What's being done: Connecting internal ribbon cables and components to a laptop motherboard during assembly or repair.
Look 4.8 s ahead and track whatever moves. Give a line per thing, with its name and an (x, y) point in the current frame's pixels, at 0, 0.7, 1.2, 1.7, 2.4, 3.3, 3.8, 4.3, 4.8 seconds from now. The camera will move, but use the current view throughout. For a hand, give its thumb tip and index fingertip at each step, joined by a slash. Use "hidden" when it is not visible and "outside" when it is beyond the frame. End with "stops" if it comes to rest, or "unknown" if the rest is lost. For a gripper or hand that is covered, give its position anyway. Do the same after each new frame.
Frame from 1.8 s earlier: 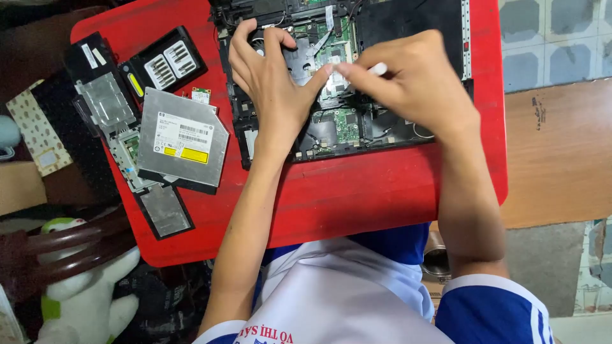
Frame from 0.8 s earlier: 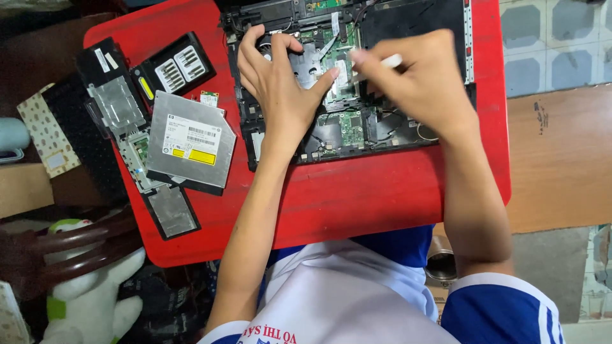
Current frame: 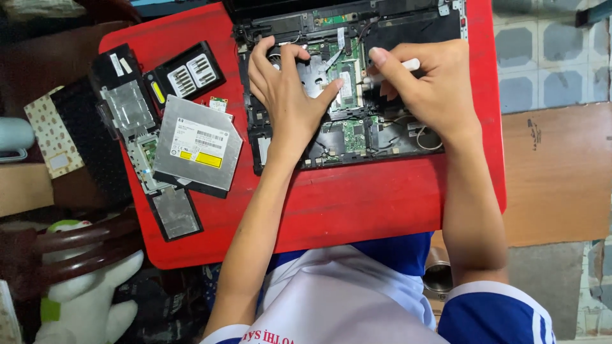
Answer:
white screwdriver: (392, 73) (371, 91) (344, 127) (390, 84) (366, 96) hidden hidden hidden hidden
right hand: (373, 50)/(371, 79) (339, 90)/(367, 111) (327, 121)/(355, 123) (362, 77)/(375, 94) (346, 99)/(365, 99) (349, 107)/(356, 108) (347, 106)/(363, 106) (363, 111)/(365, 114) (370, 121)/(355, 117)

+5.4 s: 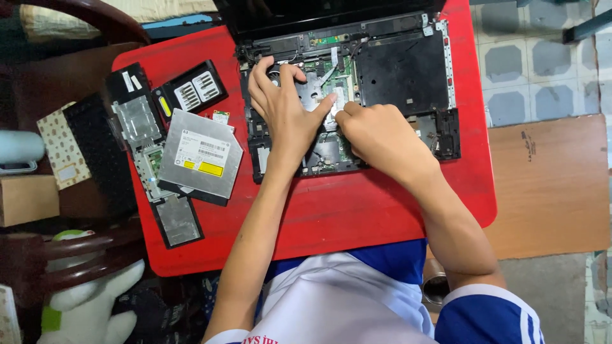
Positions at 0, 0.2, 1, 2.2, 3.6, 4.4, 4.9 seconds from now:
left hand: (336, 91)/(301, 83) (336, 90)/(301, 82) (337, 92)/(304, 85) (334, 87)/(306, 73) (311, 92)/(308, 85) (323, 114)/(320, 117) (314, 108)/(313, 115)
right hand: (366, 133)/(350, 124) (365, 131)/(352, 127) (363, 131)/(352, 130) (358, 129)/(362, 130) (362, 114)/(370, 110) (335, 115)/(335, 114) (372, 95)/(375, 79)

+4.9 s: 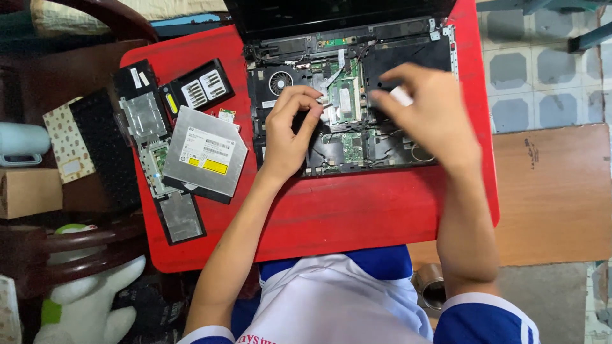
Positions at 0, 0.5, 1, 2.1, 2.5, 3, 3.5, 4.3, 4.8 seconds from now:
white screwdriver: (401, 97) (454, 63) (408, 70) (347, 88) (350, 88) (349, 90) (353, 97) (432, 45) (398, 52)
left hand: (319, 105)/(318, 113) (307, 96)/(308, 98) (313, 97)/(313, 99) (316, 100)/(313, 104) (314, 100)/(312, 102) (321, 103)/(319, 105) (325, 106)/(322, 108) (292, 91)/(296, 95) (314, 100)/(315, 84)
right hand: (377, 95)/(380, 78) (423, 54)/(428, 49) (405, 52)/(408, 48) (347, 80)/(342, 83) (355, 71)/(345, 87) (343, 83)/(344, 88) (337, 92)/(339, 95) (426, 31)/(425, 34) (395, 47)/(393, 33)

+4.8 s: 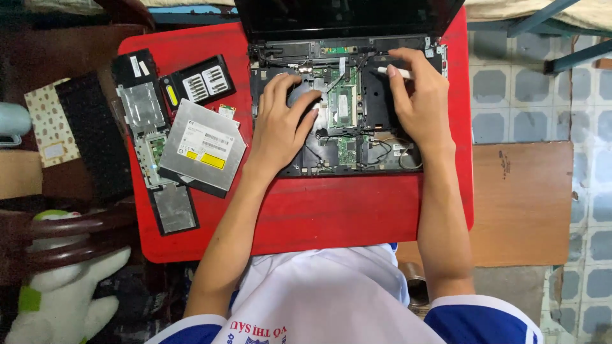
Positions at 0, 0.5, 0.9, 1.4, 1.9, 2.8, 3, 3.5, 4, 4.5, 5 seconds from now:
white screwdriver: (395, 72) (398, 72) (395, 76) (390, 77) (381, 79) (371, 82) stops
left hand: (315, 109)/(317, 93) (325, 115)/(322, 87) (322, 114)/(322, 87) (324, 116)/(326, 83) (323, 115)/(326, 87) (322, 116)/(319, 86) (321, 116)/(318, 86) (321, 116)/(315, 85) (267, 87)/(270, 73) (255, 85)/(263, 84) (245, 84)/(253, 79)
right hand: (393, 67)/(392, 54) (392, 67)/(392, 55) (390, 67)/(388, 60) (384, 71)/(381, 65) (375, 76)/(375, 62) (366, 81)/(366, 65) (366, 82)/(365, 67) (363, 82)/(360, 72) stops

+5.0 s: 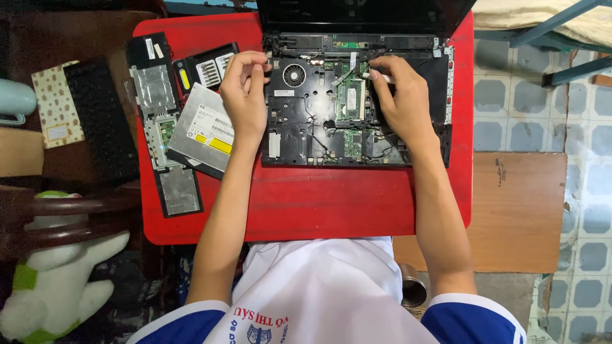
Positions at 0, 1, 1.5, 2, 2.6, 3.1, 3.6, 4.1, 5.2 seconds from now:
white screwdriver: (381, 77) (383, 73) (382, 76) (382, 77) (383, 78) (386, 80) (389, 80) (391, 81) (395, 81)
left hand: (258, 67)/(266, 61) (304, 83)/(321, 82) (325, 98)/(340, 97) (320, 104)/(335, 110) (306, 95)/(324, 104) (294, 87)/(313, 92) (290, 85)/(310, 92) (282, 79)/(300, 83) (256, 64)/(265, 68)
right hand: (375, 72)/(372, 65) (374, 66)/(375, 60) (373, 69)/(374, 61) (373, 71)/(373, 61) (373, 73)/(373, 61) (376, 74)/(377, 61) (382, 73)/(382, 61) (383, 71)/(385, 60) (389, 71)/(391, 58)

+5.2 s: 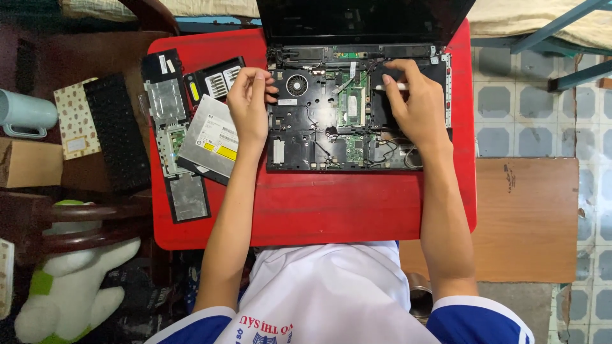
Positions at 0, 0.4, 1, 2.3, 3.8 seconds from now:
white screwdriver: (394, 87) (397, 85) (420, 78) (444, 91) (460, 71)
right hand: (387, 78)/(389, 66) (391, 77)/(392, 65) (419, 64)/(417, 57) (440, 83)/(431, 77) (452, 53)/(458, 44)

